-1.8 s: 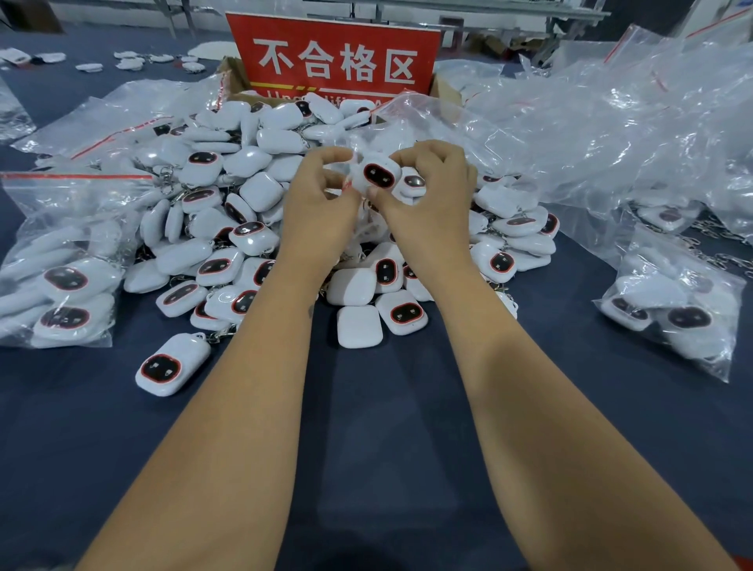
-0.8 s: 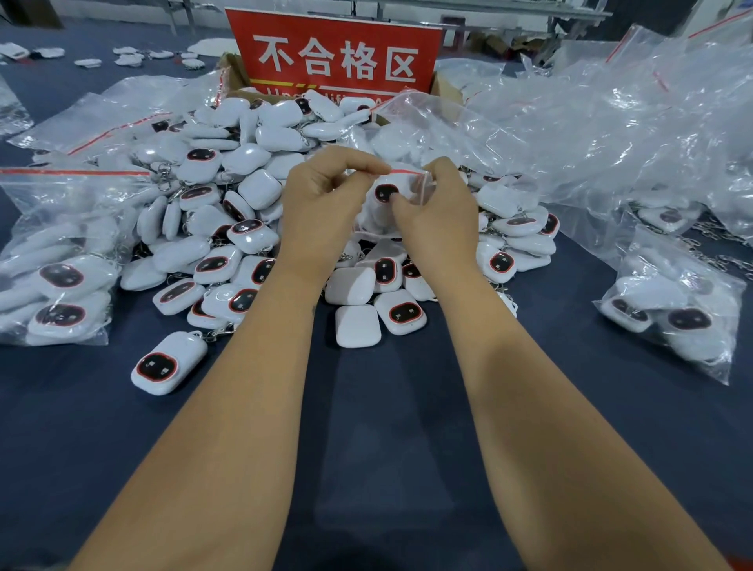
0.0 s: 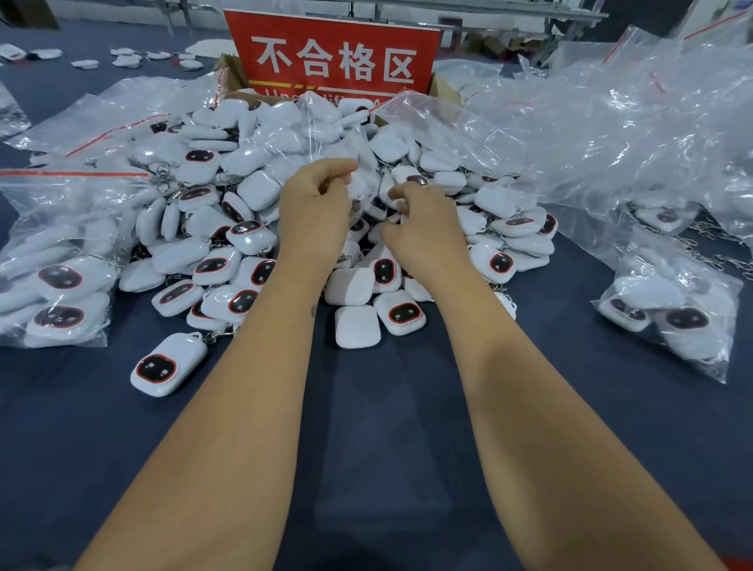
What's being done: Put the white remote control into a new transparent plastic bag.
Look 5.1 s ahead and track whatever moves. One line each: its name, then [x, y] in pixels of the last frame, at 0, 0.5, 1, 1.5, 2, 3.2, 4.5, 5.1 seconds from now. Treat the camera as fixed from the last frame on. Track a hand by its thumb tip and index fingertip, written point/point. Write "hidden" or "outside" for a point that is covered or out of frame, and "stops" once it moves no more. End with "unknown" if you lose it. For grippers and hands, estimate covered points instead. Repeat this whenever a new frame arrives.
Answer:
transparent zip bag with red seal: [335, 159] [329, 159] [334, 161] [347, 161] [349, 164] [358, 170] [360, 184] [364, 205]
white keychain remote: hidden hidden [400, 187] [391, 176] [376, 176] [382, 187] [389, 193] [393, 161]
left hand: [333, 184]/[355, 159] [354, 185]/[343, 152] [348, 170]/[358, 168] [386, 190]/[377, 191] [366, 175]/[375, 197] [374, 187]/[385, 190] [357, 192]/[375, 183] [350, 177]/[344, 144]
right hand: [385, 226]/[391, 190] [373, 229]/[376, 184] [405, 172]/[399, 189] [402, 172]/[389, 170] [373, 193]/[379, 177] [386, 188]/[375, 181] [384, 183]/[390, 190] [393, 176]/[405, 166]

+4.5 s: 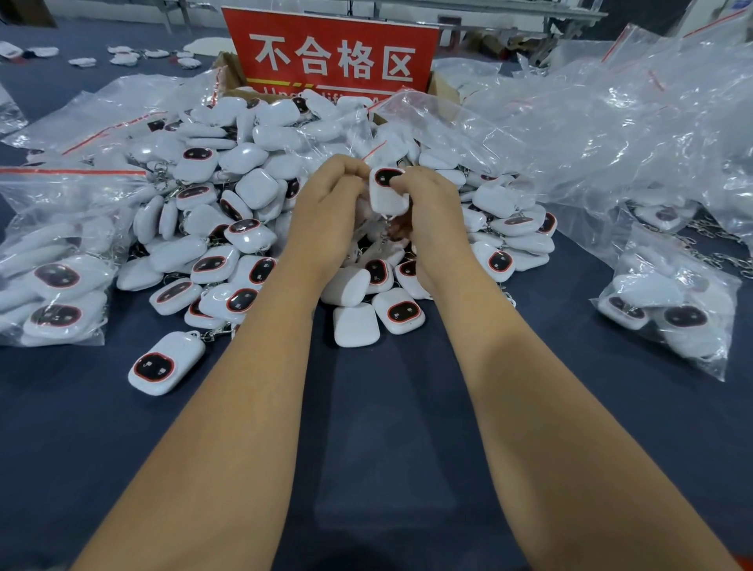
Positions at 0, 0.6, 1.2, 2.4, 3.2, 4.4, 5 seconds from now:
transparent zip bag with red seal: [359, 182] [363, 203] [345, 197] [363, 200] [360, 194] [359, 203] [367, 212]
white keychain remote: [388, 191] [392, 159] [363, 187] hidden hidden hidden hidden
white keychain remote: hidden hidden hidden hidden [403, 187] [385, 179] [381, 177]
left hand: [355, 190]/[374, 181] [349, 175]/[343, 142] [335, 172]/[341, 126] [334, 187]/[348, 158] [355, 176]/[351, 149] [354, 172]/[364, 168] [376, 177]/[382, 173]
right hand: [383, 181]/[388, 188] [391, 174]/[404, 164] [368, 203]/[351, 170] [413, 206]/[396, 172] [417, 178]/[405, 195] [381, 197]/[373, 184] [379, 190]/[367, 176]

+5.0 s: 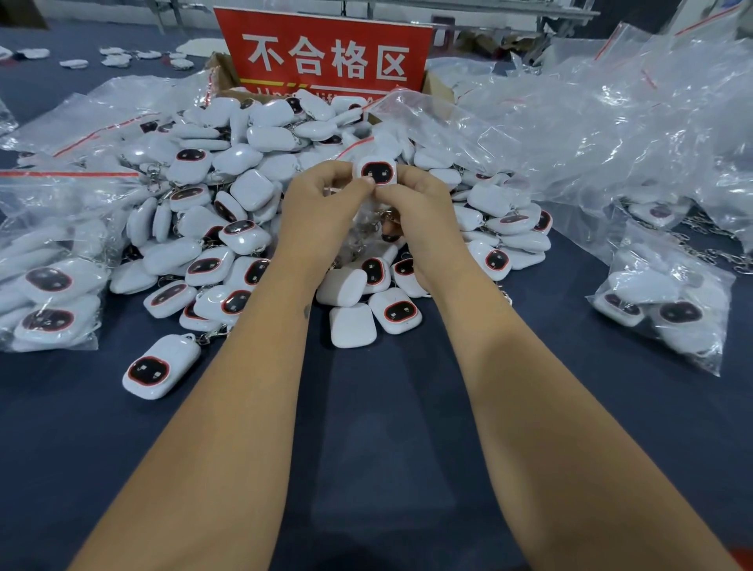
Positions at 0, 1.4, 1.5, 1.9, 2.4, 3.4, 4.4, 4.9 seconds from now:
transparent zip bag with red seal: [362, 212] [366, 211] [366, 206] [375, 201] [368, 201] [356, 184] [333, 177] [349, 189]
white keychain remote: [376, 177] [387, 183] [400, 174] [411, 116] [381, 152] [367, 183] hidden hidden
left hand: [371, 176]/[377, 172] [360, 170]/[374, 171] [345, 184]/[372, 163] [390, 208]/[375, 155] [391, 204]/[380, 168] [379, 177]/[345, 130] [284, 170]/[288, 128] [330, 180]/[339, 161]
right hand: [374, 190]/[362, 175] [384, 178]/[380, 185] [401, 171]/[409, 182] [409, 130]/[410, 119] [373, 158]/[378, 144] [406, 158]/[415, 140] [378, 220]/[383, 174] [391, 184]/[406, 162]

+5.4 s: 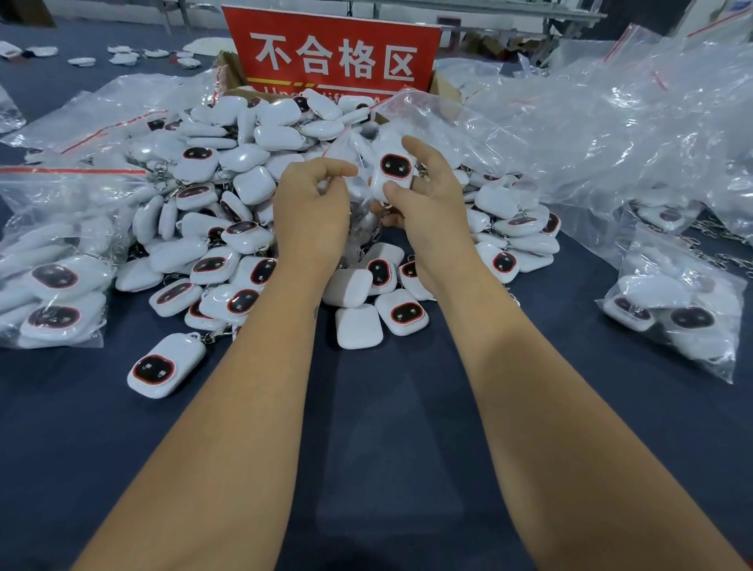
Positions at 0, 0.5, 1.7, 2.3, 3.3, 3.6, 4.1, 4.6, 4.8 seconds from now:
transparent zip bag with red seal: [356, 188] [359, 190] [371, 203] [376, 209] [380, 210] [372, 199] [373, 187] [324, 169] [333, 170]
white keychain remote: [393, 173] [389, 176] [392, 188] [383, 189] [420, 119] [388, 152] hidden hidden hidden
left hand: [330, 183]/[356, 166] [349, 181]/[369, 171] [381, 172]/[389, 167] [376, 181]/[381, 198] [394, 195]/[379, 160] [394, 202]/[385, 160] [395, 179]/[364, 140] [311, 160]/[282, 123] [309, 170]/[310, 131]
right hand: [388, 190]/[397, 144] [386, 196]/[382, 147] [394, 189]/[380, 169] [388, 190]/[370, 171] [408, 131]/[426, 121] [377, 160]/[389, 151] [403, 153]/[384, 147] [406, 221]/[411, 183] [395, 226]/[395, 183]

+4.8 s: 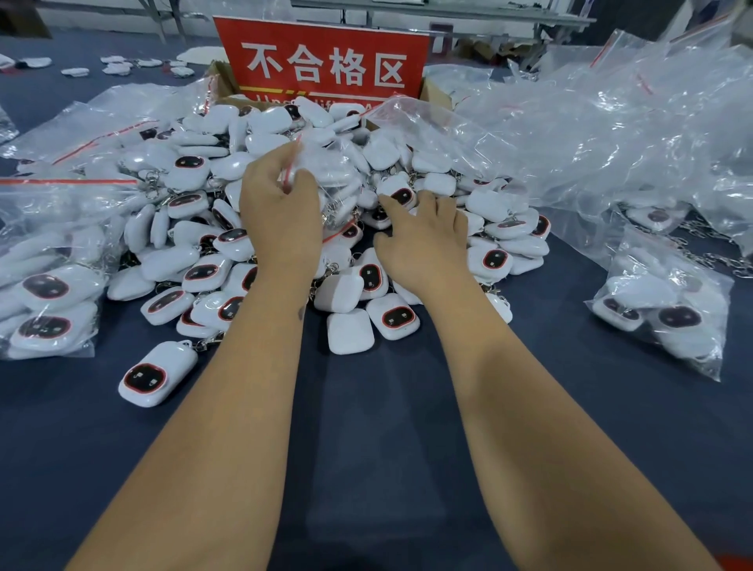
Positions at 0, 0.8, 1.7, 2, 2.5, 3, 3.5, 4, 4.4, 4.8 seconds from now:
transparent zip bag with red seal: [324, 177] [352, 190] [351, 190] [353, 191] [350, 193] [351, 193] [353, 196] [363, 208] [364, 213] [357, 210]
white keychain remote: [397, 193] [399, 193] [395, 180] [391, 178] [377, 183] [379, 193] [384, 186] [383, 190] stops
left hand: [300, 177]/[300, 139] [317, 194]/[349, 185] [319, 197]/[349, 178] [321, 196]/[350, 178] [326, 195]/[356, 180] [328, 197]/[355, 180] [333, 194]/[361, 180] [362, 180]/[370, 178] [357, 188]/[366, 185] [336, 186]/[365, 190]
right hand: [386, 231]/[386, 189] [393, 190]/[406, 178] [389, 191]/[390, 159] [386, 190]/[389, 155] [373, 194]/[366, 167] [378, 189]/[376, 179] [372, 191]/[371, 180] [377, 190]/[380, 180] [374, 193]/[373, 184] [379, 189]/[382, 184]

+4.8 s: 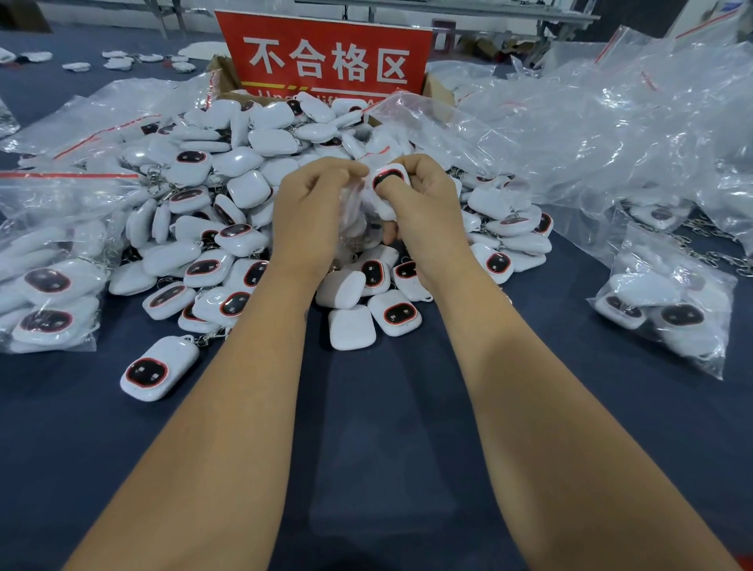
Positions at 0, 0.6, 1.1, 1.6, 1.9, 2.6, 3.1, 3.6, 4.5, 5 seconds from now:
transparent zip bag with red seal: [359, 206] [373, 200] [371, 201] [371, 188] [375, 184] [372, 197] [351, 165] [216, 181] [242, 195] [242, 195]
white keychain remote: [385, 190] [436, 124] [393, 150] [383, 172] [377, 184] [377, 187] hidden hidden hidden hidden
transparent zip bag with red seal: hidden hidden hidden hidden hidden hidden [308, 244] [333, 234] [323, 160] [332, 163]
left hand: [338, 182]/[367, 185] [374, 198]/[362, 159] [394, 204]/[370, 160] [388, 204]/[368, 144] [385, 200]/[371, 141] [356, 174]/[355, 207] [316, 101]/[333, 100] [286, 145]/[282, 125] [342, 192]/[355, 170] [347, 193]/[365, 177]
right hand: [382, 185]/[384, 180] [419, 148]/[425, 126] [374, 163]/[385, 153] [369, 186]/[385, 139] [388, 179]/[403, 170] [396, 190]/[396, 159] [391, 122]/[383, 101] [344, 234]/[360, 239] [367, 205]/[373, 183] [369, 204]/[373, 173]

